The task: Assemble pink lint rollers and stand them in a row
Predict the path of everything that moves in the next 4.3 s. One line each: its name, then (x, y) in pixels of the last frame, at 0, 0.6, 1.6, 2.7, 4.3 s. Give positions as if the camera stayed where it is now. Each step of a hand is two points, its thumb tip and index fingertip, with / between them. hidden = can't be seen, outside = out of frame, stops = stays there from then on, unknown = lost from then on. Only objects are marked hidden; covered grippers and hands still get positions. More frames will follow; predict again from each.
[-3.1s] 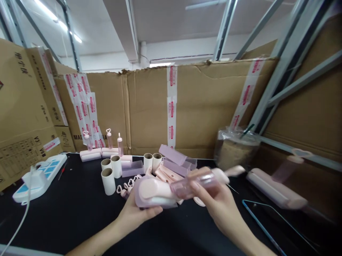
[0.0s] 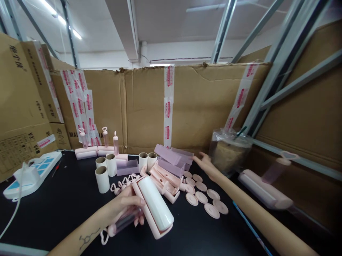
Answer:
pink lint roller frame: (145, 210) (147, 187) (154, 205) (154, 204) (143, 205)
white adhesive paper roll: (156, 203) (148, 177) (151, 195) (150, 192) hidden
purple handle with heart loop: (122, 221) (143, 214) (153, 229) (152, 229) (132, 231)
left hand: (145, 200)/(147, 193) (144, 185)/(147, 176) (149, 192)/(146, 187) (147, 190)/(145, 185) (139, 181)/(141, 179)
right hand: (193, 152)/(197, 148) (163, 182)/(163, 175) (171, 201)/(170, 192) (169, 200)/(171, 193) unknown

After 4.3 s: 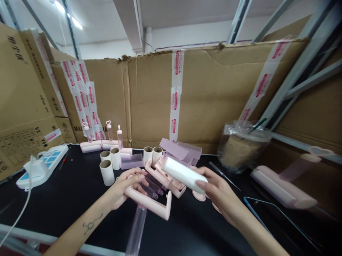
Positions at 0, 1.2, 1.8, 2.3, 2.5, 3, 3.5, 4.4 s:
pink lint roller frame: (148, 203) (138, 215) stops
white adhesive paper roll: hidden (197, 210) (195, 210) (160, 186) (158, 189) (159, 194) (151, 181) (146, 174)
purple handle with heart loop: (137, 230) (113, 224) stops
pink round end cap: hidden hidden hidden (178, 188) (175, 192) (176, 198) (204, 203) (210, 203)
left hand: (144, 176)/(146, 174) (147, 180)/(138, 185) (140, 172)/(139, 180) (157, 195)/(162, 176) (151, 194)/(159, 179) (152, 198)/(162, 183) (149, 188)/(153, 172) (144, 175)/(145, 162)

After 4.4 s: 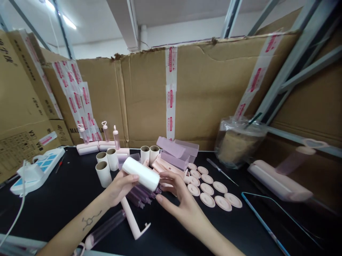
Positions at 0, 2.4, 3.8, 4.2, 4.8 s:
pink lint roller frame: (131, 218) (131, 218) (130, 209) (160, 183) (168, 199)
white adhesive paper roll: (141, 174) (84, 162) (92, 170) stops
purple handle with heart loop: (105, 228) (105, 228) (107, 212) (139, 185) (151, 199)
slim clear-handled screwdriver: (222, 171) (222, 171) (227, 154) (239, 157) (201, 181)
left hand: (140, 175)/(141, 161) (86, 163)/(78, 154) (118, 211)/(124, 203) (157, 185)/(155, 162) (166, 206)/(161, 200)

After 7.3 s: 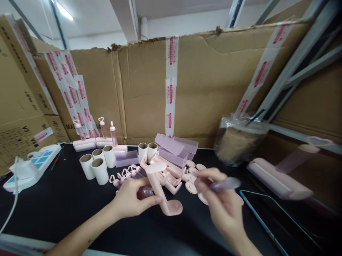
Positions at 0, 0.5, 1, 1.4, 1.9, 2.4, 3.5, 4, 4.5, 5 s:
pink lint roller frame: (159, 191) (167, 166) (155, 170) (156, 170) (154, 172) stops
purple handle with heart loop: (143, 192) (137, 206) (124, 210) (125, 207) (124, 209) (124, 209) (124, 209) (124, 209) (124, 209) hidden
slim clear-handled screwdriver: (220, 186) (184, 177) (163, 167) (164, 169) (166, 170) hidden hidden (221, 169) stops
pink lint roller with heart handle: (116, 148) (116, 148) (116, 148) (116, 148) (116, 148) (116, 148) (116, 148) (116, 147) (130, 141) (143, 172)
translucent purple roller cover: hidden hidden hidden hidden hidden hidden hidden hidden (126, 141) (143, 165)
left hand: (161, 199)/(159, 190) (135, 216)/(145, 205) (123, 214)/(134, 214) (122, 211)/(136, 208) (124, 222)/(136, 209) (145, 214)/(144, 200) (146, 199)/(149, 201) (145, 198)/(146, 201) (131, 160)/(148, 166) (142, 179)/(138, 196)
right hand: (195, 183)/(194, 175) (186, 173)/(177, 169) (171, 164)/(166, 164) (167, 166)/(161, 165) (173, 168)/(158, 165) unknown

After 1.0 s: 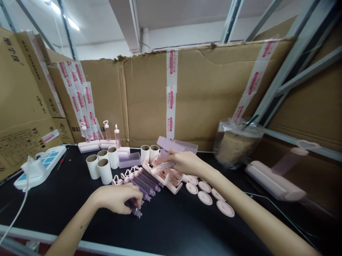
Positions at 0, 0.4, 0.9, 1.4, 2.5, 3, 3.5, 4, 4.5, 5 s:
slim clear-handled screwdriver: (165, 166) (165, 169) (167, 170) hidden hidden (217, 169) stops
pink lint roller with heart handle: (119, 150) (119, 150) (119, 150) (119, 150) (119, 150) (120, 149) (135, 142) (147, 170) (165, 210) (162, 203)
translucent purple roller cover: hidden hidden hidden hidden hidden hidden (130, 142) (147, 164) (171, 210) (205, 162)
left hand: (128, 211)/(137, 211) (127, 208)/(139, 205) (128, 218)/(139, 206) (148, 209)/(147, 198) (149, 196)/(151, 198) (149, 196)/(149, 199) (135, 160)/(151, 165) (146, 176)/(142, 192) (158, 215)/(145, 222) (155, 198)/(140, 212)
right hand: (172, 165)/(167, 165) (168, 167)/(163, 166) (174, 169)/(159, 166) unknown

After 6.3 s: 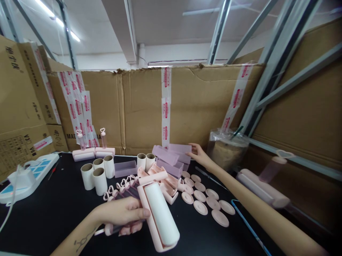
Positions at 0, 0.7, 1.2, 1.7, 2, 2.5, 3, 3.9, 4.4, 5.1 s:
pink lint roller with heart handle: (158, 215) (158, 214) (158, 213) (158, 212) (158, 209) (145, 178) (154, 187) (150, 205) stops
translucent purple roller cover: (180, 149) (175, 148) (173, 150) (173, 153) stops
left hand: (150, 211)/(136, 227) (151, 209)/(136, 227) (151, 209)/(136, 227) (151, 208)/(137, 226) (151, 204)/(141, 221) (146, 190)/(152, 201) (141, 181)/(144, 175) (154, 207)/(154, 194) (156, 207)/(155, 196) (155, 203)/(154, 193)
right hand: (188, 148)/(187, 144) (181, 148)/(182, 143) (180, 147)/(179, 145) unknown

